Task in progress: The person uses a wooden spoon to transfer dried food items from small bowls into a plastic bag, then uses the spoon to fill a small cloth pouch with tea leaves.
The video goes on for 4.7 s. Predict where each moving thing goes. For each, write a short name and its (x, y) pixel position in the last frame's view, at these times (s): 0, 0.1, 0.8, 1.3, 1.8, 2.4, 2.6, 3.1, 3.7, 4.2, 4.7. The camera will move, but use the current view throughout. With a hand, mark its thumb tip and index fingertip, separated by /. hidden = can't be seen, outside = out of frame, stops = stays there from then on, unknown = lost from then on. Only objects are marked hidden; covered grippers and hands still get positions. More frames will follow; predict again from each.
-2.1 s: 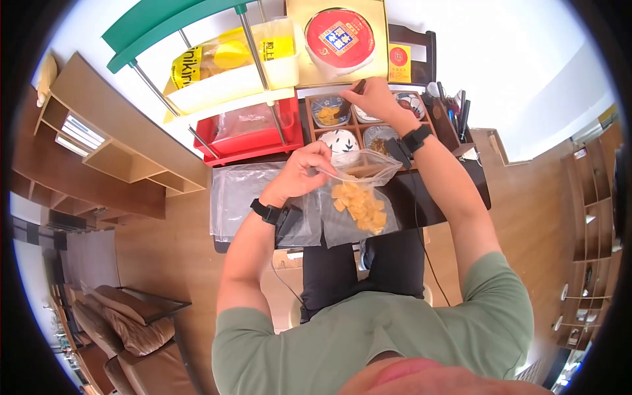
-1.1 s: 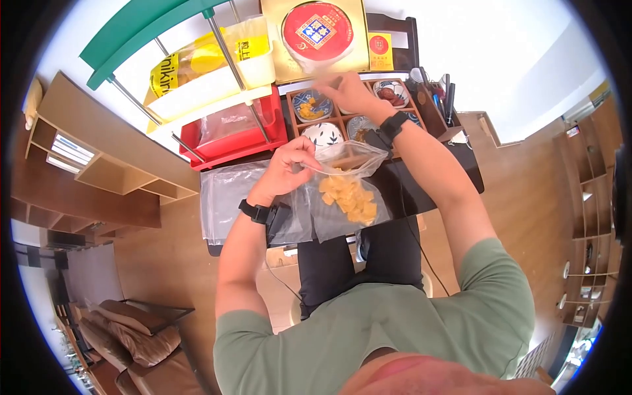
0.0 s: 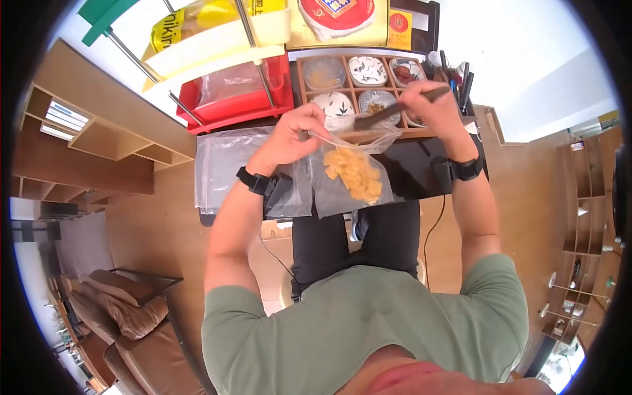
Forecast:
dark wooden tongs: (399, 108) (390, 75) (340, 64) (386, 71) (393, 103) (346, 58) (343, 59) (347, 53) (397, 115) (343, 55) (334, 50)
right hand: (403, 97)/(399, 100) (399, 63)/(395, 72) (328, 61)/(329, 59) (395, 61)/(386, 58) (397, 91)/(395, 95) (334, 62)/(335, 58) (331, 63)/(332, 59) (335, 56)/(330, 52) (398, 113)/(396, 111) (331, 59)/(335, 55) (323, 56)/(326, 51)

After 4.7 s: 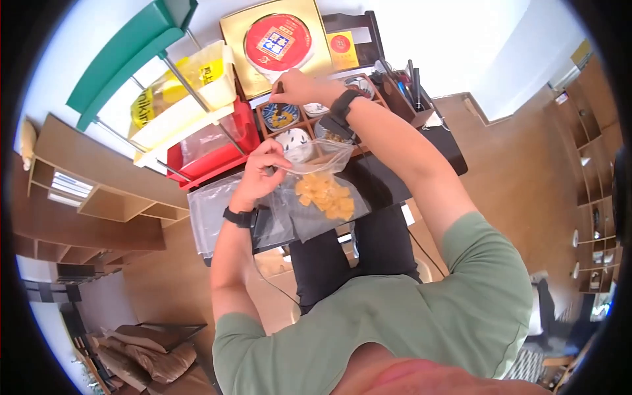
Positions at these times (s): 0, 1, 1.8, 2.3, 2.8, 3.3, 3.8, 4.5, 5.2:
dark wooden tongs: (279, 92) (282, 91) (329, 114) (283, 102) (283, 102) (281, 101) (284, 100) stops
left hand: (282, 170)/(289, 165) (285, 184)/(290, 178) (288, 187)/(294, 180) (291, 194)/(294, 187) (290, 190)/(293, 184) stops
right hand: (271, 100)/(274, 95) (275, 92)/(277, 91) (328, 108)/(327, 113) (276, 106)/(279, 102) (275, 105)/(278, 103) (273, 103)/(277, 100) (275, 102)/(282, 100) stops

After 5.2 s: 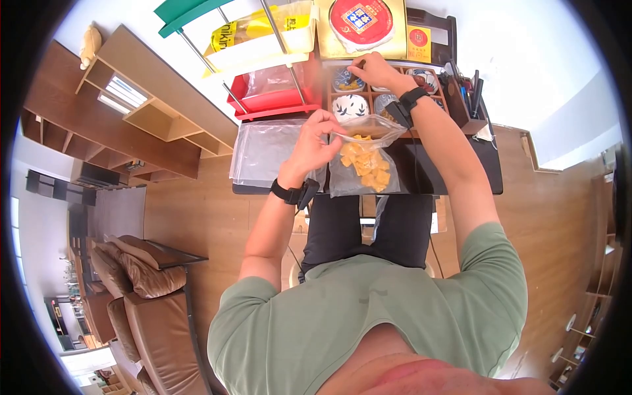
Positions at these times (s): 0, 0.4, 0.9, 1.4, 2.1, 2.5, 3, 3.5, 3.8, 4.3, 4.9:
dark wooden tongs: (357, 69) (363, 61) (399, 86) (362, 64) (358, 68) (372, 60) (395, 57) (488, 151) (488, 173) (469, 159) (462, 155)
left hand: (338, 138)/(343, 133) (338, 137)/(344, 132) (339, 135)/(344, 129) (339, 137)/(344, 131) (340, 134)/(343, 129) (338, 133)/(341, 127) (335, 136)/(340, 130) (336, 135)/(341, 127) (335, 131)/(339, 122) (359, 123)/(361, 112) (368, 112)/(361, 109)
right hand: (349, 69)/(353, 70) (355, 59)/(358, 61) (399, 85)/(396, 83) (350, 65)/(359, 67) (349, 67)/(349, 66) (363, 58)/(367, 61) (386, 49)/(387, 53) (502, 150)/(490, 147) (495, 173)/(489, 171) (474, 163)/(477, 161) (460, 160)/(466, 165)

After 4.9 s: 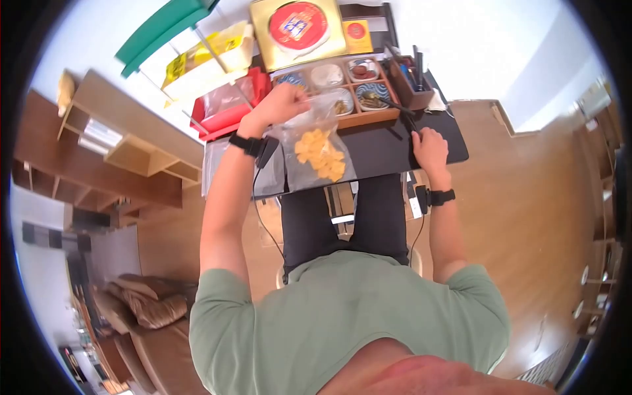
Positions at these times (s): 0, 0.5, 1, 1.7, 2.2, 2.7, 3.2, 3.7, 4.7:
clear zip bag of yellow dried pieces: (316, 142) (309, 137) (313, 133) (332, 126) (324, 128) (323, 125) (325, 125) (330, 126) (334, 128)
left hand: (307, 109)/(301, 108) (305, 99)/(298, 102) (304, 103)/(300, 102) (298, 102)/(291, 102) (295, 99)/(286, 101) (294, 96)/(294, 93) (312, 95)/(308, 97) (336, 82)/(329, 85) (334, 86)/(327, 85)
right hand: (413, 135)/(422, 138) (414, 138)/(419, 139) (334, 95)/(335, 94) (352, 88)/(352, 88) (352, 84)/(351, 86) (352, 81)/(352, 79) (349, 87)/(349, 88) (350, 84)/(349, 86) (345, 83)/(347, 84)

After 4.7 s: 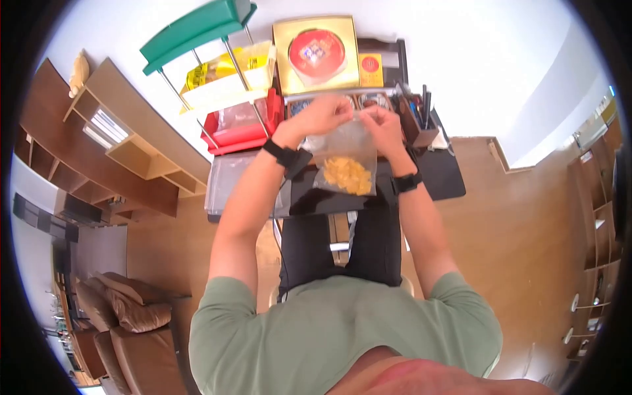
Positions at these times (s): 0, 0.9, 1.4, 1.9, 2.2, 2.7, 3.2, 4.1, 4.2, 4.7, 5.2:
left hand: (351, 118)/(344, 117) (352, 113)/(347, 113) (354, 114)/(350, 114) (351, 112)/(348, 115) (351, 114)/(347, 115) (349, 114)/(345, 117) (346, 113)/(343, 114) (333, 118)/(332, 119) (329, 117)/(328, 118) (317, 118)/(308, 119) (313, 114)/(312, 112)

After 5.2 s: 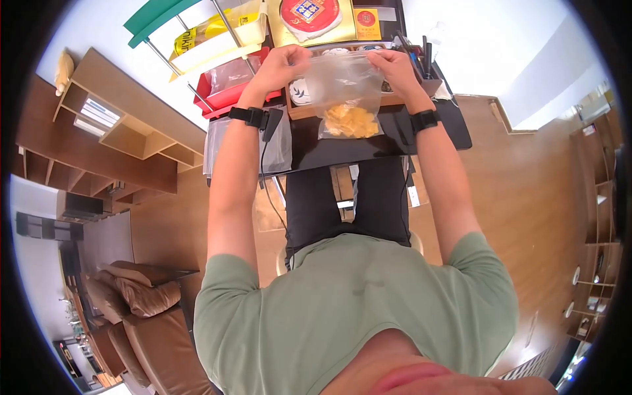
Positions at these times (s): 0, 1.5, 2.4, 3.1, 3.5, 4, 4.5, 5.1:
clear zip bag of yellow dried pieces: (346, 97) (354, 98) (347, 104) (353, 126) (360, 128) (264, 73) (163, 108) (183, 109)
empty clear zip bag: (259, 144) (259, 144) (259, 144) (259, 144) (259, 144) (259, 144) (259, 144) (291, 139)
left hand: (311, 62)/(309, 61) (338, 67)/(340, 62) (331, 75)/(317, 72) (336, 121)/(321, 120) (351, 124)/(352, 115) (214, 69)/(219, 64) (138, 116)/(143, 106) (156, 117)/(162, 108)
right hand: (370, 54)/(365, 57) (367, 65)/(368, 63) (368, 68)/(368, 65) (375, 121)/(387, 110) (379, 124)/(377, 124) (347, 84)/(323, 86) (294, 130)/(303, 131) (325, 135)/(331, 137)

